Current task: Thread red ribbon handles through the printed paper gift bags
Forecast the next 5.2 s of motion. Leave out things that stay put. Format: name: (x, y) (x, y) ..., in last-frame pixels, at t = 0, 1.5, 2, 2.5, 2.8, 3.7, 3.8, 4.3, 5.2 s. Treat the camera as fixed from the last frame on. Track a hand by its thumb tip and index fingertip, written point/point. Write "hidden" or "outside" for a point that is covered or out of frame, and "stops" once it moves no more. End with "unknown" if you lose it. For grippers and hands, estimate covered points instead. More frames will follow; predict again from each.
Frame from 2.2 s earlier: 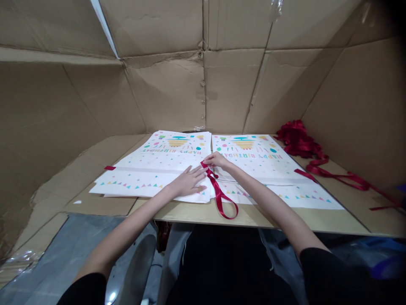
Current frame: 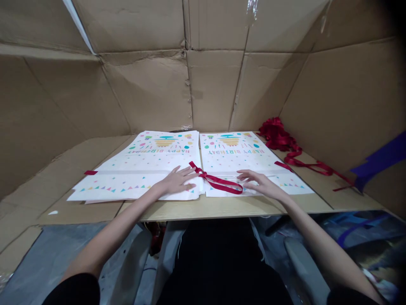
printed birthday gift bag: (147, 165) (147, 165) (147, 165) (147, 165) (147, 165) (158, 164) (162, 164) (163, 164) (149, 166)
red ribbon handle: (215, 180) (215, 180) (215, 180) (215, 180) (200, 172) (206, 168) (209, 168) (210, 169) (200, 169)
thin metal threading rod: (244, 177) (242, 167) (232, 173) (206, 173) hidden hidden hidden hidden hidden
right hand: (245, 179)/(239, 174) (266, 162)/(267, 161) (252, 170)/(251, 170) (209, 173)/(209, 171) (203, 172)/(203, 171) (213, 168)/(209, 166) (217, 168)/(214, 163) (217, 174)/(216, 170) (207, 170)/(205, 172)

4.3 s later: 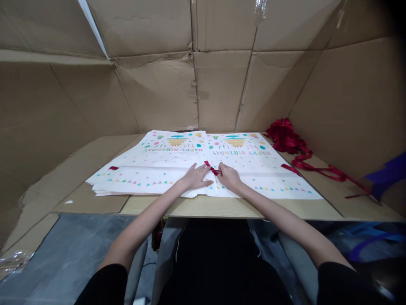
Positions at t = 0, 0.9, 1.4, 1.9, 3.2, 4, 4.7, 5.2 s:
printed birthday gift bag: (167, 162) (154, 163) (154, 163) (158, 162) (173, 160) (215, 160) stops
red ribbon handle: (212, 169) (202, 168) (200, 168) (202, 165) (219, 164) (259, 164) stops
left hand: (214, 182)/(212, 168) (200, 183)/(199, 166) (200, 183)/(200, 166) (186, 161)/(188, 154) (133, 161)/(129, 155) (168, 164)/(174, 163) (171, 166)/(174, 161) unknown
right hand: (220, 174)/(219, 170) (210, 170)/(208, 172) (202, 166)/(198, 169) (201, 173)/(201, 165) (219, 171)/(222, 161) (259, 174)/(258, 161) stops

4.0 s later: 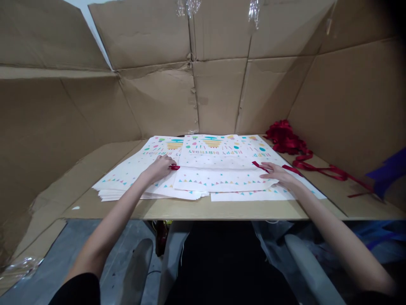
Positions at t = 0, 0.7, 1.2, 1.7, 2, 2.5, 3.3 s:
thin metal threading rod: hidden hidden hidden (153, 154) (156, 155) (162, 156) (170, 159)

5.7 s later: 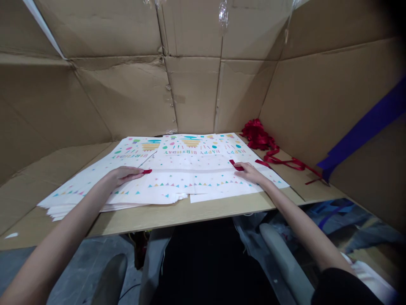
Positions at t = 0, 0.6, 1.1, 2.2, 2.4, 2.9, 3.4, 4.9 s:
red ribbon handle: (236, 165) (234, 165) (233, 164) (230, 162) (229, 162) (228, 163) (229, 162) (232, 162)
thin metal threading rod: (141, 163) (141, 163) (130, 173) (121, 179) stops
left hand: (139, 172)/(142, 170) (130, 172)/(133, 168) (137, 169)/(136, 168) (203, 177)/(201, 170) unknown
right hand: (236, 172)/(233, 166) (234, 177)/(232, 166) (234, 177)/(234, 162) (228, 160)/(234, 165) (229, 161)/(234, 166) (232, 162)/(229, 164) (233, 159)/(235, 156) (234, 165)/(242, 169)

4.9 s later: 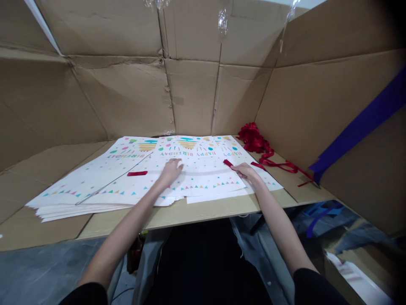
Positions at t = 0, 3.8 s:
left hand: (181, 165)/(181, 160) (124, 170)/(126, 166)
right hand: (230, 166)/(238, 171) (227, 175)/(231, 170)

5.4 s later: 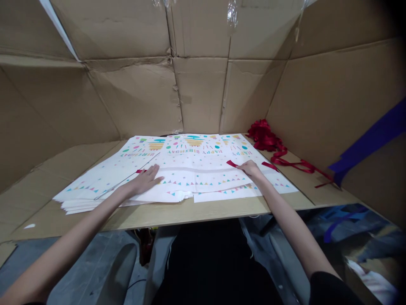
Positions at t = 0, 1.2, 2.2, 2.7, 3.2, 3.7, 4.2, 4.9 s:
printed birthday gift bag: (192, 165) (191, 165) (193, 165) (232, 165) stops
red ribbon handle: (232, 164) (233, 163) (236, 161) (275, 161) (272, 162) (270, 162) stops
left hand: (163, 178)/(158, 166) (155, 170)/(153, 167) (138, 165)/(139, 170) (181, 167)/(182, 167) (181, 175)/(181, 172) (161, 192)/(166, 192) (157, 177)/(161, 171) (196, 191)/(196, 189)
right hand: (235, 167)/(241, 170) (233, 173)/(245, 170) (236, 171)/(244, 169) (277, 171)/(282, 168) (275, 172)/(279, 168) (220, 174)/(219, 170) (195, 178)/(191, 175) (198, 173)/(199, 165)

